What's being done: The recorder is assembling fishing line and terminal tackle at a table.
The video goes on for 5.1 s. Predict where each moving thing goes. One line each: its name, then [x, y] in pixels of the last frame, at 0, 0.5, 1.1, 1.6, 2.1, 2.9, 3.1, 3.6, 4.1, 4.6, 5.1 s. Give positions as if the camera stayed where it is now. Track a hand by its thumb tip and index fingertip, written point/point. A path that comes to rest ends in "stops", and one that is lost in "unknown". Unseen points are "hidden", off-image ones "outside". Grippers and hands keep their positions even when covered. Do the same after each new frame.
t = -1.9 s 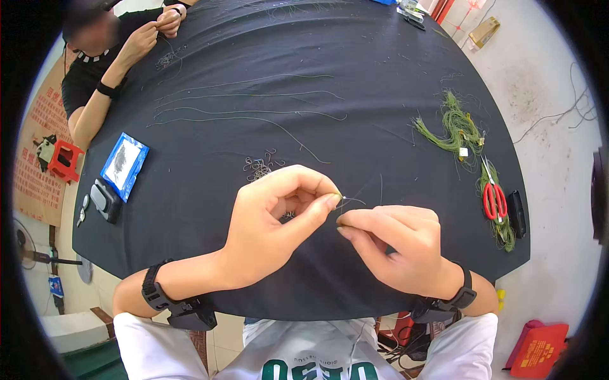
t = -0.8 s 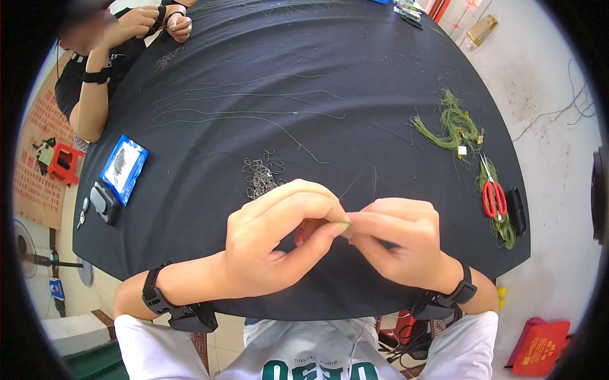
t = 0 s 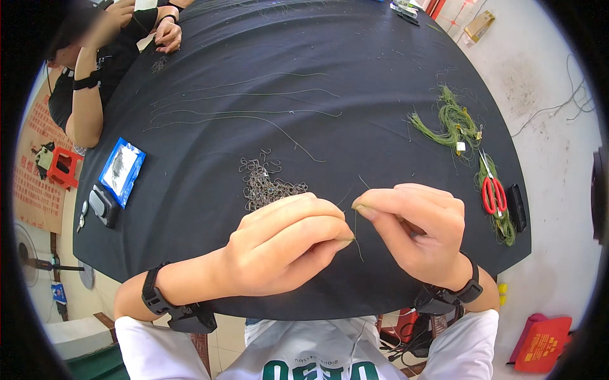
green fishing line with hook: [355, 226] [352, 224] [351, 229] [359, 233] [344, 201] [346, 197] [341, 207] stops
left hand: [337, 234]/[344, 230] [335, 235]/[340, 228] [330, 221]/[336, 216] [341, 242]/[346, 234] [316, 200]/[322, 194] [322, 204]/[330, 194] [326, 210]/[332, 201] [329, 210]/[334, 201] [329, 212]/[336, 195] [328, 219]/[332, 208] [325, 214]/[328, 206]
right hand: [370, 209]/[367, 201] [362, 210]/[358, 203] [352, 252]/[348, 243] [371, 218]/[372, 207] [371, 215]/[371, 211] [369, 197]/[363, 189] [355, 213]/[350, 205] [356, 210]/[354, 206] [361, 208]/[351, 201] [355, 215]/[349, 207] [354, 214]/[352, 202]

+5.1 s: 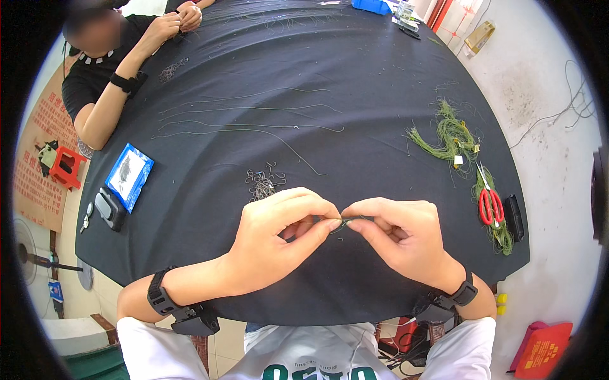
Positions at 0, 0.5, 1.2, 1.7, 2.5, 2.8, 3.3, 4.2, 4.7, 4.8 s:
left hand: [328, 225]/[331, 217] [323, 223]/[329, 215] [325, 221]/[327, 215] [331, 229]/[339, 224] [333, 228]/[340, 220] [333, 226]/[339, 218] [329, 231]/[334, 221] [326, 215]/[332, 209] stops
right hand: [355, 225]/[353, 214] [366, 212]/[362, 211] [369, 213]/[366, 208] [359, 219]/[353, 204] [353, 228]/[350, 226] [354, 225]/[350, 227] [353, 228]/[349, 226] [361, 210]/[360, 207] [346, 229]/[346, 222] [349, 225]/[349, 215]

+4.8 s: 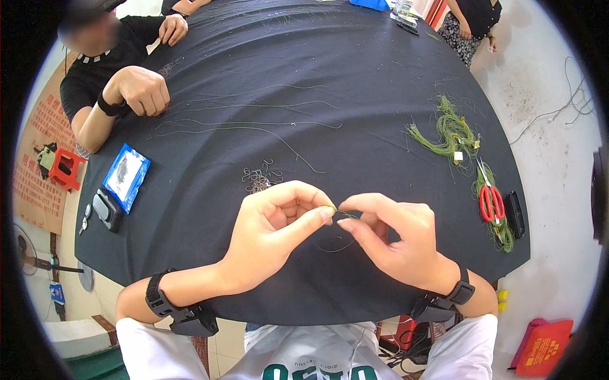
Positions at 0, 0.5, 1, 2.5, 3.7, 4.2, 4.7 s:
green fishing line with hook: [344, 215] [345, 210] [337, 211] [350, 231] [342, 240] [353, 240] [355, 239]
left hand: [323, 213]/[330, 207] [325, 210]/[329, 204] [321, 211]/[323, 203] [327, 232]/[338, 226] [327, 235]/[333, 230] [332, 244]/[342, 242] [332, 246]/[343, 242]
right hand: [348, 224]/[348, 214] [352, 219]/[351, 208] [344, 237]/[345, 230] [370, 241]/[364, 222] [346, 248]/[343, 236] [370, 239]/[368, 222] [369, 234]/[369, 218]

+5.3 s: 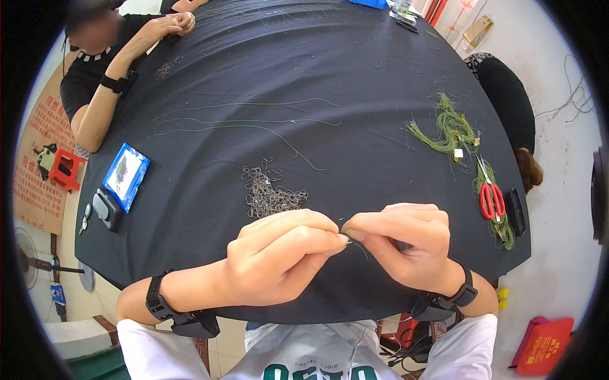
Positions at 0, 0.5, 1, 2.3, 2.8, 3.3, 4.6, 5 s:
green fishing line with hook: [350, 238] [350, 235] [347, 238] [351, 239] [345, 238] [351, 243] [353, 182] [357, 171]
left hand: [329, 242]/[338, 239] [326, 231]/[337, 230] [328, 240]/[336, 237] [329, 237]/[340, 235] [327, 235]/[336, 235] [330, 241]/[337, 242] [326, 192]/[332, 186] [342, 171]/[344, 168]
right hand: [356, 235]/[353, 224] [361, 252]/[356, 240] [351, 240]/[348, 229] [371, 259]/[361, 241] [347, 249]/[346, 240] [367, 237]/[361, 221] [410, 162]/[395, 145] [366, 181]/[359, 173]

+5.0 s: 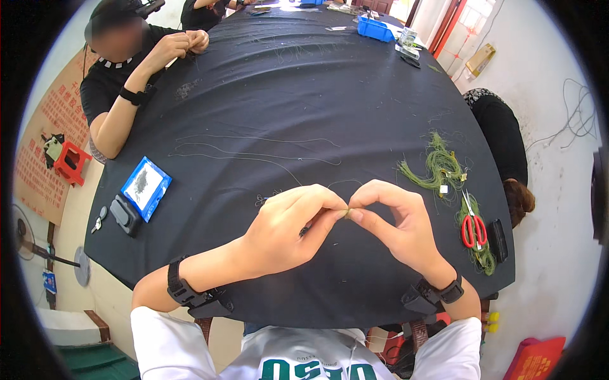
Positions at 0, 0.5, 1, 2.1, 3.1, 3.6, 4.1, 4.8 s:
green fishing line with hook: [347, 209] [348, 191] [350, 196] [344, 200] [379, 179] [381, 182] [366, 192] [364, 198]
left hand: [336, 209]/[337, 207] [337, 203]/[340, 197] [339, 220]/[344, 198] [329, 199]/[328, 193] [316, 209]/[314, 208] [316, 206]/[312, 207] [322, 212]/[324, 206] [325, 219]/[328, 214]
right hand: [354, 216]/[349, 210] [379, 186]/[368, 187] [357, 209]/[349, 206] [364, 189]/[354, 193] [465, 146]/[459, 139] [473, 150]/[466, 143] [347, 213]/[341, 203] [348, 223]/[342, 223]

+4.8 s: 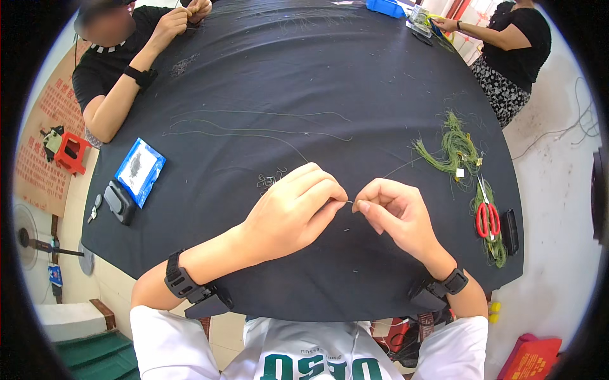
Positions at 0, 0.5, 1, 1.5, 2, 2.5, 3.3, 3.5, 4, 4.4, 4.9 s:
green fishing line with hook: [379, 180] [381, 181] [381, 182] [382, 180] [381, 183] [381, 184] [290, 128] [273, 114] [262, 105] [268, 104] [273, 105]
left hand: [335, 202]/[339, 197] [335, 200]/[341, 197] [335, 200]/[341, 196] [340, 205]/[343, 195] [339, 202]/[339, 196] [340, 206]/[340, 200] [207, 117]/[207, 117] [188, 111]/[187, 112] [178, 112]/[174, 114] [178, 110]/[171, 112] [208, 123]/[202, 122]
right hand: [361, 207]/[353, 207] [361, 204]/[351, 203] [362, 205]/[353, 201] [361, 204]/[355, 204] [358, 209]/[352, 210] [358, 209]/[352, 210] [372, 148]/[371, 150] [360, 127]/[359, 129] [347, 105]/[347, 106] [397, 104]/[397, 103] [420, 167]/[419, 159]

